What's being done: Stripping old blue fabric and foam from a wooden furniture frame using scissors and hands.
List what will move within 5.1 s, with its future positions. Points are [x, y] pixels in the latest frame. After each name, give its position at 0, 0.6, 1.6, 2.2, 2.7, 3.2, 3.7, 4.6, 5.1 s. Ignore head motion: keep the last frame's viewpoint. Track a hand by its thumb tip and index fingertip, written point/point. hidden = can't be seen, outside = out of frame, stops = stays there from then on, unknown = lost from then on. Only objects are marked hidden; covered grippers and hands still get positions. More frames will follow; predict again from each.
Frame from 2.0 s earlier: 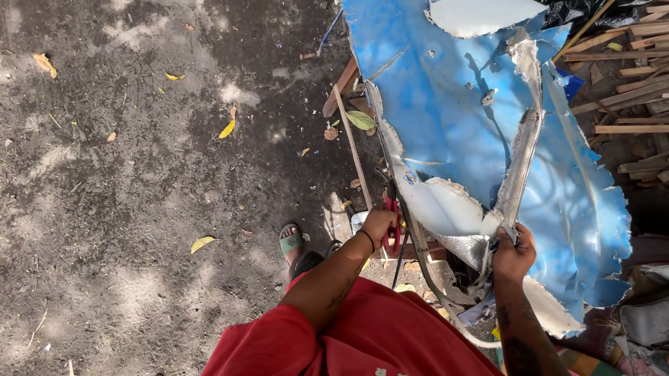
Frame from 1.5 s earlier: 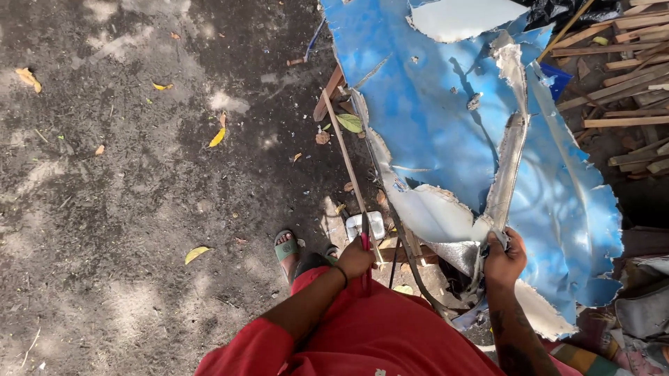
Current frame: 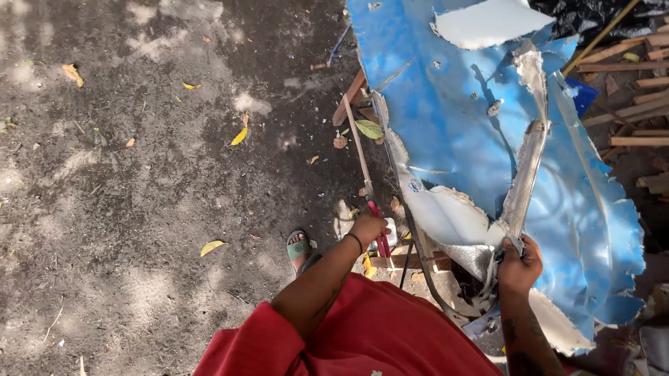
red-handled scissors: [376, 217] [391, 204] [395, 205] [392, 209] [390, 206] [377, 220] [391, 197] [378, 193] [382, 193]
torn blue and white fabric cover: [500, 162] [498, 161] [496, 163] [498, 162] [500, 161] [497, 156] [493, 156] [488, 160] [485, 163]
left hand: [388, 224]/[385, 217] [393, 220]/[393, 209] [397, 214]/[402, 213] [396, 217]/[388, 204] [394, 211]/[392, 209] [382, 231]/[386, 223] [396, 209]/[395, 195] [379, 209]/[376, 199] [381, 207]/[380, 207]
right hand: [509, 239]/[506, 245] [507, 239]/[505, 246] [505, 237]/[505, 234] [513, 240]/[516, 240] [511, 239]/[516, 238] [516, 239]/[521, 237] [509, 242]/[509, 240] stops

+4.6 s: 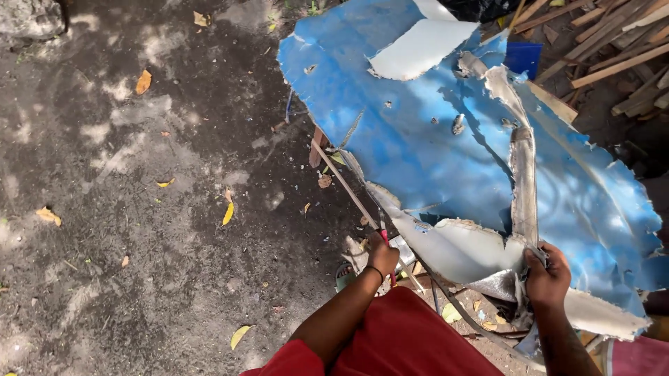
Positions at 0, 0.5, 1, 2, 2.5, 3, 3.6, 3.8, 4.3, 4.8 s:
red-handled scissors: [384, 238] [388, 236] [385, 235] [379, 242] [391, 238] [389, 237] [376, 249] [373, 230] [377, 228] [367, 228]
left hand: [391, 254]/[384, 245] [392, 249]/[391, 251] [391, 242]/[390, 238] [382, 252]/[380, 243] [399, 250]/[395, 242] [391, 248]/[394, 240] [379, 261]/[382, 256] [375, 238]/[372, 228] [381, 238]/[374, 227] [369, 237]/[373, 230]

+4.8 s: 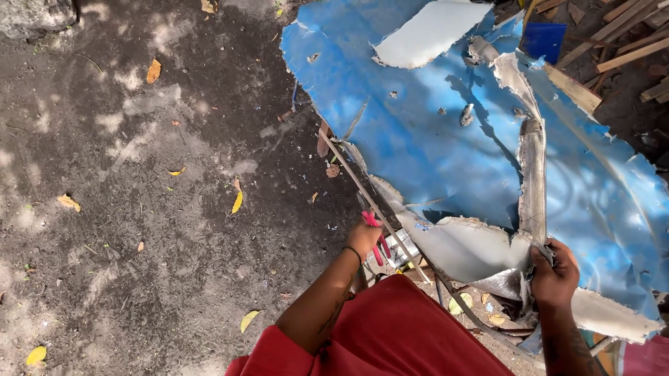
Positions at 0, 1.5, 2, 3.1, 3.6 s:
red-handled scissors: [372, 221] [378, 215] [359, 240] [381, 218] [369, 221]
left hand: [374, 231]/[378, 224] [383, 223]/[379, 215] [364, 241]/[360, 230] [387, 233]/[385, 225] [375, 230]/[374, 226]
right hand: [537, 248]/[539, 244] [539, 251]/[542, 246] [499, 241]/[520, 219] [454, 210]/[454, 207] [463, 201]/[459, 191]

